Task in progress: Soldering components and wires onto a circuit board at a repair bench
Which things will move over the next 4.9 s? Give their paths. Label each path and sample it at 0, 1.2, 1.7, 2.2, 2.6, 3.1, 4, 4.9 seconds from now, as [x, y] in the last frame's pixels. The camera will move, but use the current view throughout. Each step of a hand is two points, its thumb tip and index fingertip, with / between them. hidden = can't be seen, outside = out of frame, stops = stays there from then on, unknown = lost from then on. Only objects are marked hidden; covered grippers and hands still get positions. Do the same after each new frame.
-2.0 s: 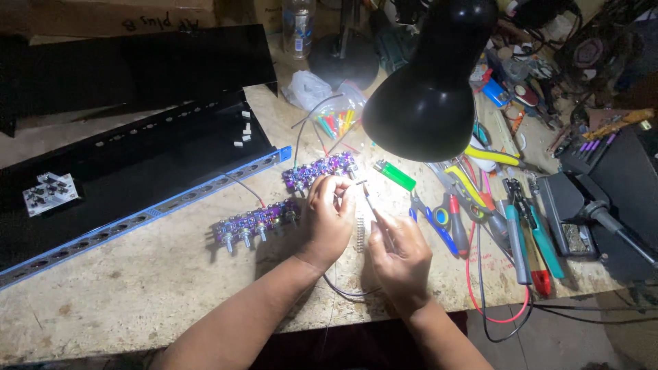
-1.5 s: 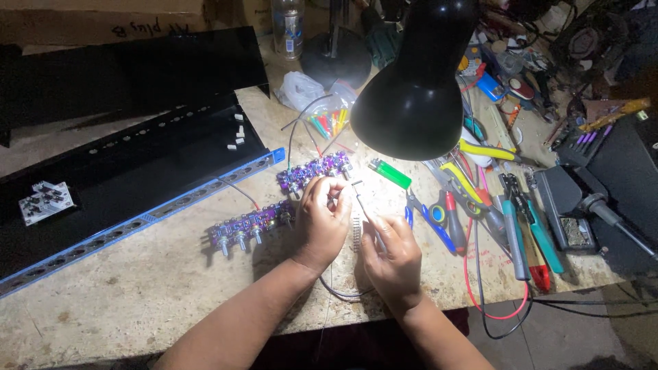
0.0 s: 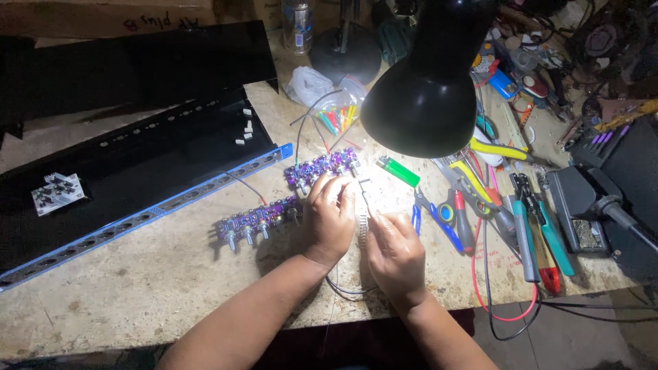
short black cable: [330, 281] [331, 279] [333, 280] [329, 283] [313, 300] [310, 300] [312, 277] [351, 180]
right hand: [371, 226]/[369, 213] [372, 226]/[372, 210] [372, 226]/[373, 212] [374, 226]/[374, 214] [377, 226]/[377, 210] [375, 223]/[370, 211] [370, 182]/[369, 169] [363, 180]/[361, 173]

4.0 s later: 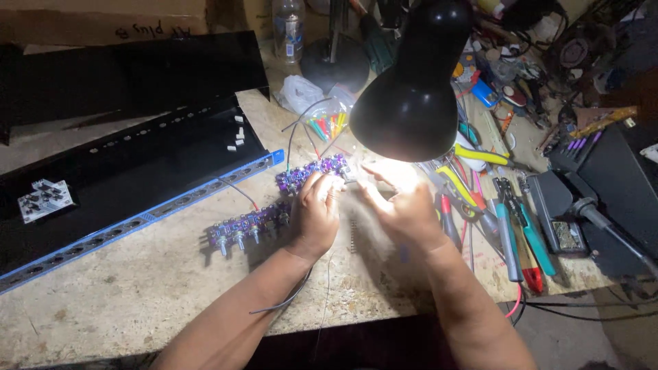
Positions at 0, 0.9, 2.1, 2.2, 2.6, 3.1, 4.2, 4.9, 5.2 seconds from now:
short black cable: [304, 280] [342, 184] [334, 196] [333, 197] [320, 190] [336, 177] [295, 282] [294, 281] [279, 304]
left hand: [333, 182]/[337, 190] [336, 186]/[338, 181] [354, 197]/[325, 216] [356, 196]/[323, 217] [346, 192]/[312, 211] [323, 176]/[335, 175] [337, 182]/[341, 178] stops
right hand: [360, 185]/[359, 173] [353, 183]/[351, 177] [351, 192]/[350, 193] [350, 193]/[348, 193] [360, 178]/[356, 182] [360, 184]/[357, 182] [361, 185]/[356, 170] [359, 185]/[358, 162] [359, 187]/[357, 164]

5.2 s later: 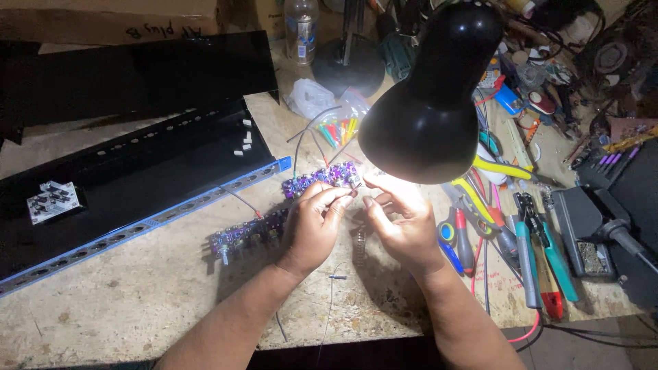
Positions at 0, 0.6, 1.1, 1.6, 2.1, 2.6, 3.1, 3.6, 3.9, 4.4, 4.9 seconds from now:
short black cable: [279, 321] [288, 310] [277, 325] [277, 325] [348, 202] [340, 207] [335, 202] [293, 281] [345, 208] [303, 311] [313, 340]
left hand: [346, 196]/[349, 192] [347, 201]/[351, 201] [348, 197]/[351, 193] [349, 198]/[353, 196] [353, 201]/[359, 200] [355, 206]/[361, 191] [348, 195]/[347, 197] [345, 193]/[344, 194] [352, 199]/[349, 198] [299, 318]/[312, 307] [308, 346]/[310, 330]
right hand: [368, 200]/[367, 176] [373, 209]/[356, 194] [384, 201]/[366, 186] [368, 206]/[366, 174] [362, 199]/[360, 196] [360, 195]/[358, 199] [359, 197]/[356, 202] [354, 212]/[347, 200] [361, 207]/[355, 209] [319, 310]/[315, 304] [337, 339]/[327, 333]

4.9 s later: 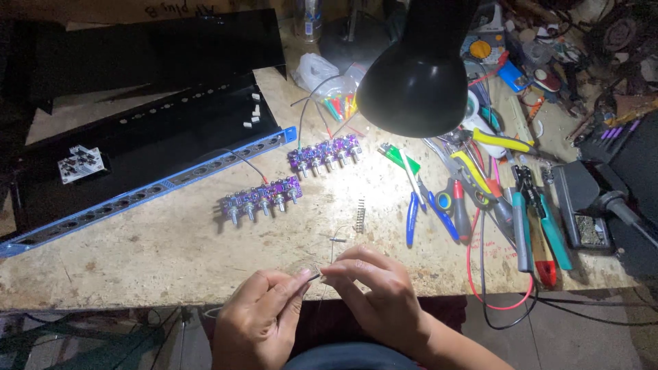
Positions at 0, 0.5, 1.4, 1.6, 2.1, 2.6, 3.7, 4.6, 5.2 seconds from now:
short black cable: [311, 277] [319, 292] [315, 266] [313, 268] [316, 266] [321, 269] [325, 265] stops
left hand: [307, 286]/[308, 271] [311, 295]/[319, 287] [319, 270]/[322, 267] [320, 269]/[323, 266] [322, 267]/[325, 264] [323, 271]/[326, 271] [328, 264]/[332, 264] stops
right hand: [331, 275]/[322, 271] [334, 293]/[331, 304] [332, 269]/[331, 263] [333, 271]/[337, 272] [337, 265]/[337, 258] [360, 267]/[355, 273] [350, 265]/[346, 263] [355, 263]/[345, 260] [347, 253]/[348, 253]

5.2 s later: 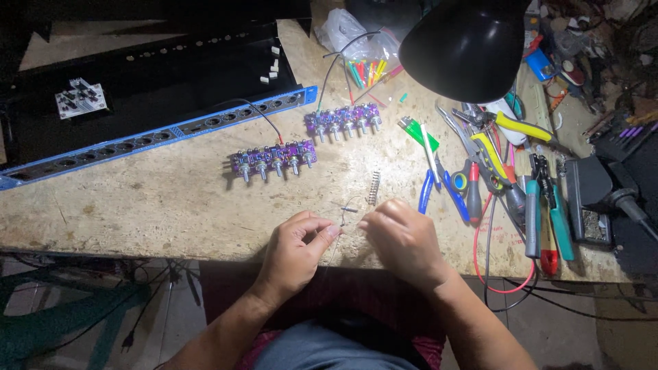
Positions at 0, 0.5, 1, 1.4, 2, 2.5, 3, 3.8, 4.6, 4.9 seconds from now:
short black cable: [333, 227] [331, 224] [308, 247] [315, 237] [320, 233] [319, 242] [349, 156] stops
grey soldering iron: [640, 215] [640, 215] [640, 215] [640, 215] [640, 215] outside [446, 197] [432, 189] stops
thin solder wire: [335, 250] [344, 210] [337, 229] [341, 217] [345, 221] stops
left hand: [337, 226]/[340, 230] [341, 218]/[348, 223] [348, 163]/[358, 169] [351, 151]/[356, 153] [351, 159]/[356, 166] [354, 161]/[358, 151] [345, 161]/[351, 151] stops
right hand: [363, 219]/[363, 220] [356, 188]/[356, 188] [376, 146]/[381, 155] [371, 137]/[379, 138] [643, 227]/[626, 232] outside [437, 211]/[438, 201] [428, 201]/[431, 192] stops

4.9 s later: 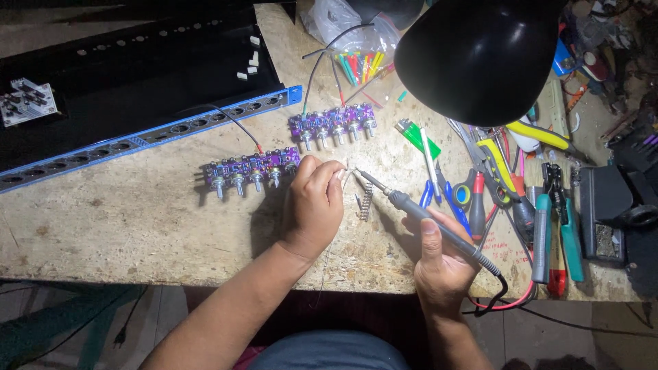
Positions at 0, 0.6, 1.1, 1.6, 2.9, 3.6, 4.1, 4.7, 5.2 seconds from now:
short black cable: [343, 171] [343, 170] [343, 171] [343, 171] hidden [189, 178] stops
grey soldering iron: [429, 219] [428, 219] [427, 219] [427, 219] outside outside stops
green lighter: [418, 139] [418, 139] [418, 139] [418, 139] [418, 139] [418, 139] [411, 131] [433, 125] [433, 125]
left hand: [331, 177]/[342, 168] [331, 179]/[342, 168] [331, 179]/[342, 169] [329, 180]/[341, 169] [337, 168]/[340, 161] [336, 106]/[309, 118] [335, 154]/[317, 127] [324, 134]/[308, 124] [327, 130]/[307, 126]
right hand: [426, 222]/[431, 211] [427, 223]/[430, 212] [426, 223]/[431, 212] [424, 223]/[427, 211] outside [642, 261]/[656, 261] [404, 137]/[413, 113] [438, 150]/[451, 144] [443, 203]/[457, 195]

